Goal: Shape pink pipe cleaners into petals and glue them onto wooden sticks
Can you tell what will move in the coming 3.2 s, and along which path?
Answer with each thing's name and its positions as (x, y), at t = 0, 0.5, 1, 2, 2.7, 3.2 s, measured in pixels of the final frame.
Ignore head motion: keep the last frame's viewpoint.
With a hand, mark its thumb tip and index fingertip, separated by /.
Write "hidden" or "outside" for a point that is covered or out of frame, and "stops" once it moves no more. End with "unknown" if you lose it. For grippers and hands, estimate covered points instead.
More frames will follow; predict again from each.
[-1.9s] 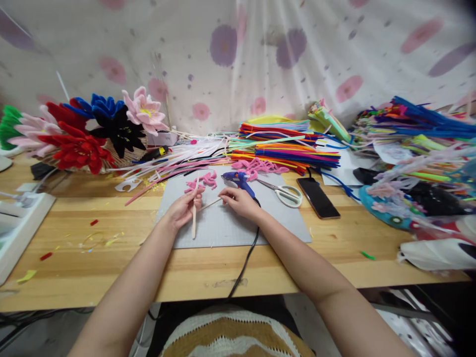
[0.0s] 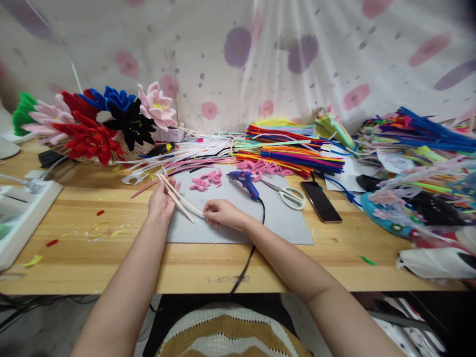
wooden stick: (177, 200) (186, 202) (199, 208) (201, 211) (191, 202) hidden
pale pink pipe cleaner: (184, 201) (204, 226) (215, 229) (220, 225) (228, 220) hidden
left hand: (163, 180)/(167, 177) (175, 181)/(176, 178) (188, 184)/(186, 182) (190, 185)/(186, 185) (198, 194)/(201, 192) unknown
right hand: (206, 216)/(205, 217) (190, 206)/(192, 205) (191, 195)/(192, 201) (194, 194)/(195, 198) (199, 191)/(203, 196) (243, 187)/(237, 190)

